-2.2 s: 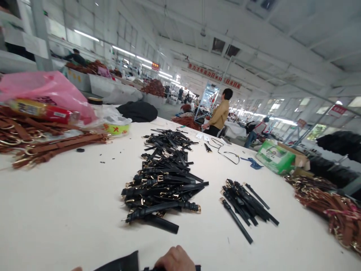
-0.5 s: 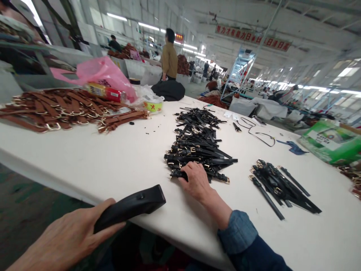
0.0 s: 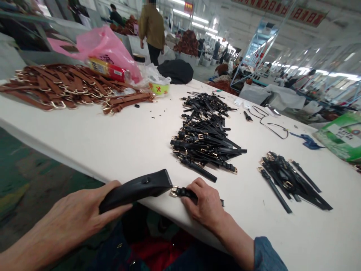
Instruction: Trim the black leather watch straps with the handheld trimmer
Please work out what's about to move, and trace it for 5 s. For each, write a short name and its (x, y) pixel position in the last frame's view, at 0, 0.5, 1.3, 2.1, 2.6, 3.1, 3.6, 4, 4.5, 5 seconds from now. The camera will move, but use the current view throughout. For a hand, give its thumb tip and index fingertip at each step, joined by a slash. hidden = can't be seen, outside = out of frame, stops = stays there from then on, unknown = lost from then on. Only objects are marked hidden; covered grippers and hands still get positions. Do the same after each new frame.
black handheld trimmer: (136, 190) (143, 193) (155, 197) (151, 199) (151, 200) (152, 200) (155, 196) (156, 194) (161, 189) (151, 196)
black leather strap with gold buckle: (192, 195) (197, 200) (201, 201) (197, 199) (196, 201) (197, 201) stops
right hand: (185, 198)/(185, 194) (188, 201)/(185, 197) (199, 206)/(197, 200) (188, 199)/(190, 201) (187, 195)/(188, 198) (186, 192)/(186, 195) (188, 189)/(187, 187) (191, 201)/(188, 191) (191, 202)/(189, 198) (195, 204)/(190, 195)

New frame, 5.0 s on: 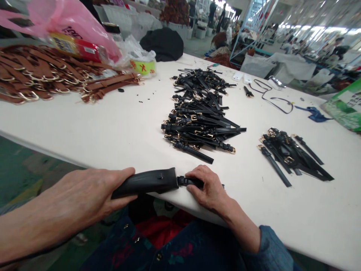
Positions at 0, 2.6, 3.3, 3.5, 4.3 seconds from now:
black handheld trimmer: (146, 182) (162, 179) (152, 168) (151, 169) (149, 175)
black leather strap with gold buckle: (195, 182) (203, 184) (197, 182) (196, 182) (193, 181)
left hand: (130, 192)/(126, 182) (153, 187)/(149, 177) (142, 178)/(133, 171) unknown
right hand: (191, 186)/(185, 178) (197, 189)/(195, 183) (198, 187)/(195, 181) (199, 187)/(196, 182) (192, 186)/(191, 181)

